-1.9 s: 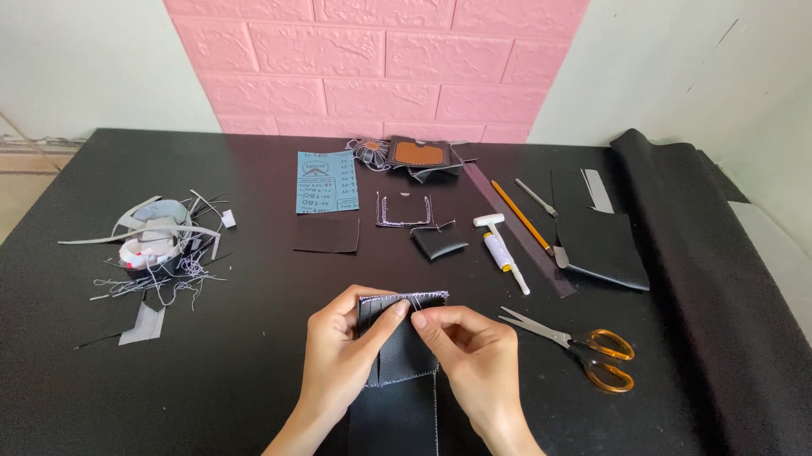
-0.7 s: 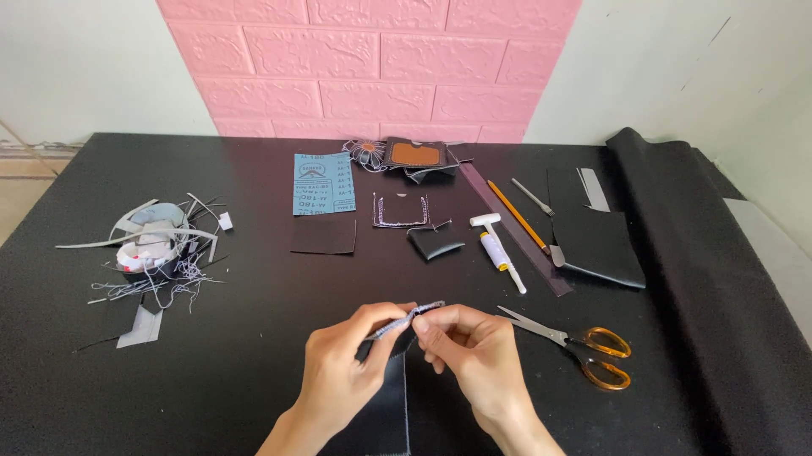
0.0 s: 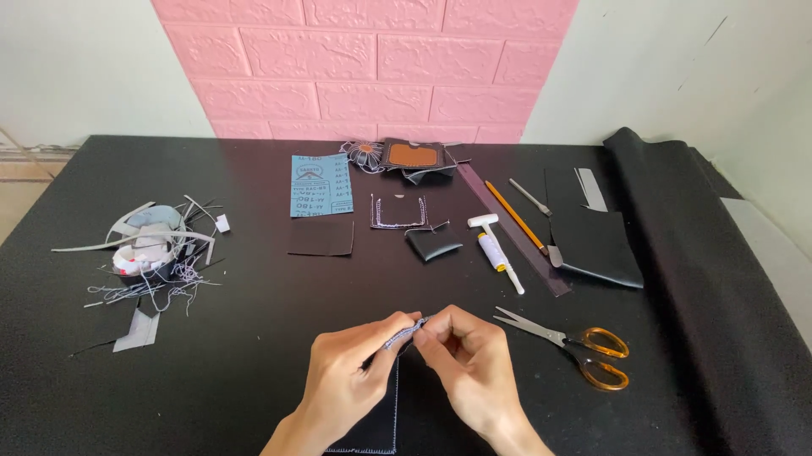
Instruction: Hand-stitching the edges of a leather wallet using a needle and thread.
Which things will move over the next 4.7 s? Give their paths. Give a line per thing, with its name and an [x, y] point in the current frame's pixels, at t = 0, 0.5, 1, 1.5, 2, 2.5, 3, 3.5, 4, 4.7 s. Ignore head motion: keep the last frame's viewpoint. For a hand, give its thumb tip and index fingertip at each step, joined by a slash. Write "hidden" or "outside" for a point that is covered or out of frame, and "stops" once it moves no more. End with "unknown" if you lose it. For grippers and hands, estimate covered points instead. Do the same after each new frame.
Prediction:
black leather wallet with stitched edges: [387, 393] [386, 377] [389, 380] [392, 383] [393, 375] [392, 385] [399, 389] [389, 389] [385, 392] [389, 397]
sewing needle with pale thread: [417, 328] [408, 322] [414, 321] [415, 316] [413, 319] [412, 309] [415, 316] [406, 306] [407, 314] [423, 292]
left hand: [401, 333]/[413, 323] [396, 318]/[400, 307] [401, 325]/[408, 320] [402, 327]/[413, 317] [407, 331]/[412, 321] [400, 325]/[408, 308] [410, 332]/[414, 318] [393, 320]/[401, 314] [397, 326]/[403, 323] [409, 340]/[402, 348]
right hand: [419, 330]/[426, 354] [412, 335]/[412, 348] [418, 325]/[412, 329] [424, 336]/[423, 348] [415, 311]/[407, 319] [416, 290]/[406, 303] [416, 313]/[424, 299] [428, 293]/[408, 304] [439, 302]/[413, 313] [425, 285]/[424, 285]

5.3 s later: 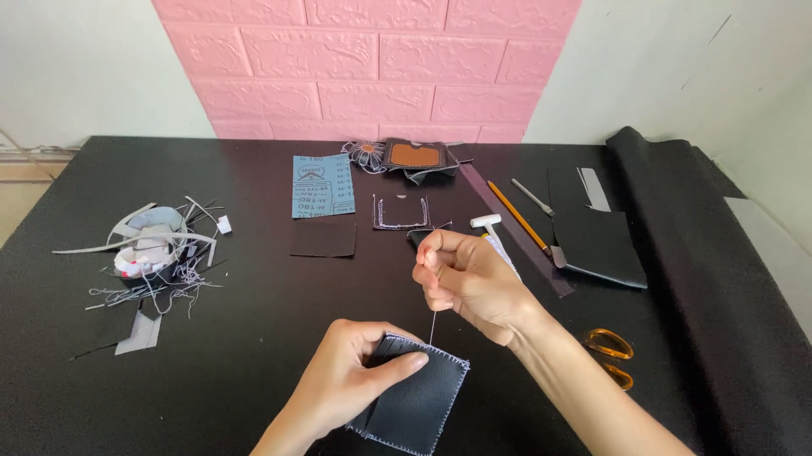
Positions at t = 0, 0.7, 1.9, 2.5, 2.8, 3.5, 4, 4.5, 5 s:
black leather wallet with stitched edges: [406, 405] [395, 373] [397, 373] [400, 376] [400, 375] [399, 369] [404, 375] [407, 384] [408, 389]
sewing needle with pale thread: [428, 257] [447, 320] [411, 316] [412, 317] [415, 319] [417, 324] [422, 322] stops
left hand: [426, 359]/[429, 359] [396, 316]/[404, 308] [400, 316]/[399, 312] [403, 317]/[401, 312] [405, 322]/[403, 319] [403, 327]/[410, 316] [414, 335]/[420, 328] stops
right hand: [421, 272]/[426, 268] [451, 323]/[453, 326] [417, 327]/[413, 334] [418, 327]/[412, 335] [419, 325]/[416, 336] [423, 332]/[423, 347] [425, 320]/[416, 326] [425, 308]/[425, 322] [429, 317]/[424, 328]

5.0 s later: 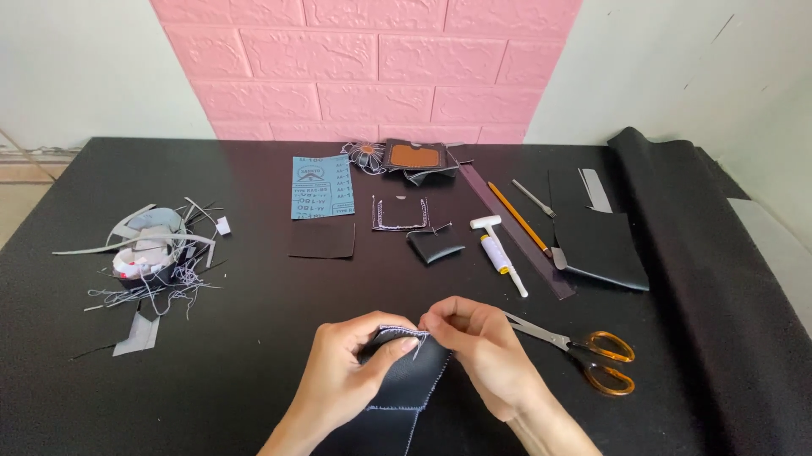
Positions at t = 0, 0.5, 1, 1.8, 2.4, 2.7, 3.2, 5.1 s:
black leather wallet with stitched edges: [406, 391] [405, 398] [399, 402] [395, 401] [394, 403] [395, 403] [400, 403] [393, 413]
sewing needle with pale thread: [424, 324] [439, 313] [424, 333] [423, 338] [421, 339] [418, 341] [460, 280] [405, 344]
left hand: [414, 341]/[420, 331] [414, 343]/[419, 334] [411, 345]/[421, 340] [408, 344]/[416, 346] [409, 348]/[414, 351] [410, 347]/[414, 353] [418, 351]/[421, 352] [403, 366]/[398, 342]
right hand: [427, 318]/[423, 330] [447, 300]/[444, 303] [441, 324]/[430, 333] [435, 338]/[427, 336] [431, 336]/[427, 338] [431, 339]/[424, 342] [457, 280]/[455, 281] unknown

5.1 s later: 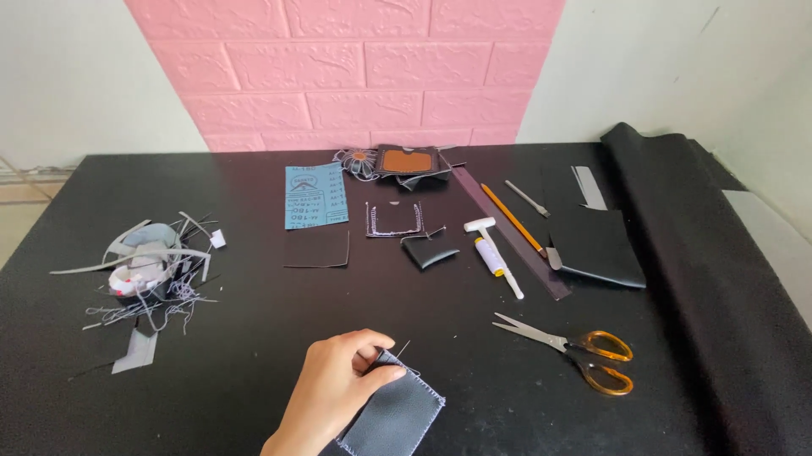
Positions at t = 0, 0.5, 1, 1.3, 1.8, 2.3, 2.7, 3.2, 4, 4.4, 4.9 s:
black leather wallet with stitched edges: [393, 418] [390, 420] [399, 415] [398, 399] [390, 396] [388, 399] [394, 402] [393, 384] stops
sewing needle with pale thread: [403, 348] [401, 349] hidden hidden hidden hidden [434, 270] [436, 314] [410, 327] [404, 329] [403, 328]
left hand: [402, 371]/[396, 347] [402, 374]/[395, 352] [406, 361]/[403, 364] [398, 345]/[391, 349] [405, 353]/[399, 348] [401, 358]/[391, 352] [410, 355]/[388, 374] [393, 335]/[399, 328] [391, 328]/[389, 325] stops

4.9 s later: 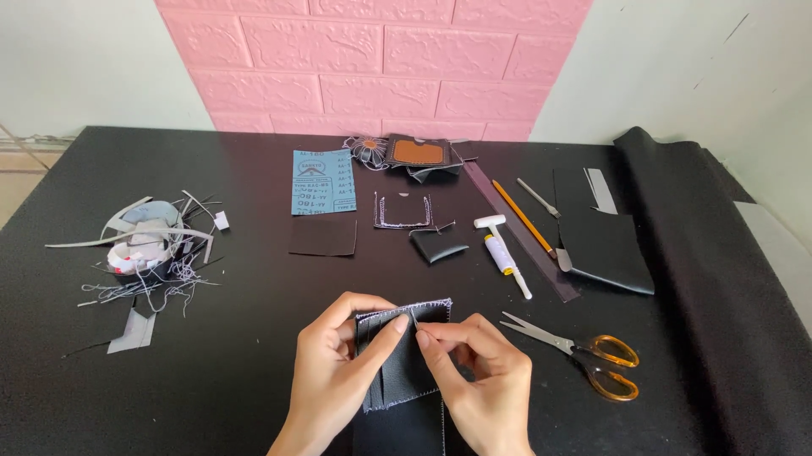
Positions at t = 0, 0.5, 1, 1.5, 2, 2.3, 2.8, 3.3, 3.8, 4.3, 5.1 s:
black leather wallet with stitched edges: [405, 381] [402, 387] [409, 398] [408, 402] [409, 397] [411, 399] [412, 401] [406, 400] [412, 404] [415, 404] [393, 389]
sewing needle with pale thread: [416, 324] [460, 301] [442, 324] [436, 329] [425, 330] [426, 330] [429, 336] [421, 333] [425, 331] [448, 334] [415, 319]
left hand: [404, 321]/[398, 319] [407, 330]/[407, 326] [417, 343]/[419, 335] [419, 343]/[421, 336] [417, 343]/[417, 336] [420, 342]/[419, 339] [420, 345]/[420, 344] [418, 340]/[418, 336] [421, 337]/[412, 342] [415, 335]/[406, 343] [401, 332]/[402, 319]
right hand: [422, 336]/[417, 330] [468, 310]/[460, 305] [474, 306]/[443, 317] [459, 315]/[439, 329] [431, 323]/[430, 337] [429, 328]/[430, 337] [428, 333]/[432, 342] [432, 328]/[424, 340] [436, 324]/[435, 326] [460, 330]/[459, 339] [426, 328]/[423, 319]

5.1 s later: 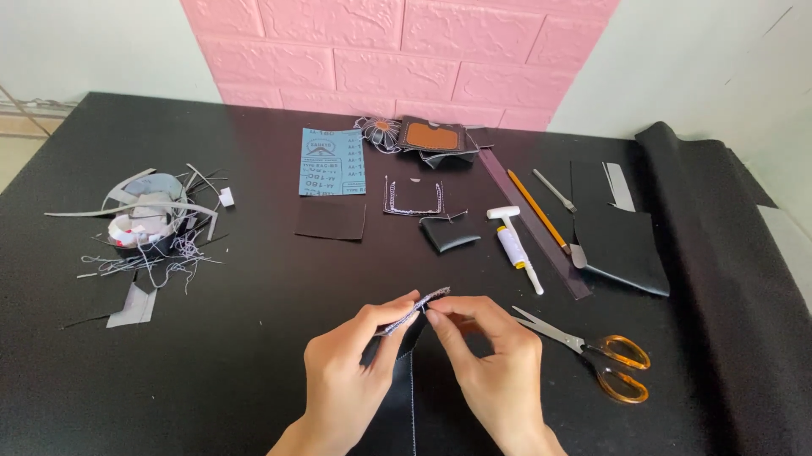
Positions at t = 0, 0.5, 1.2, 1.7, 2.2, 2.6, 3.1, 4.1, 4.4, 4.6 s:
sewing needle with pale thread: [424, 307] [422, 307] [428, 317] stops
left hand: [409, 320]/[411, 306] [395, 316]/[409, 302] [398, 320]/[418, 312] [411, 319]/[417, 312] [409, 320]/[418, 313] [409, 321]/[420, 314] stops
right hand: [435, 316]/[432, 307] [433, 319]/[427, 306] [445, 319]/[436, 318] [447, 320]/[438, 316] [444, 320]/[435, 317] [444, 321]/[435, 318] [444, 321]/[433, 320] [447, 323]/[438, 324] stops

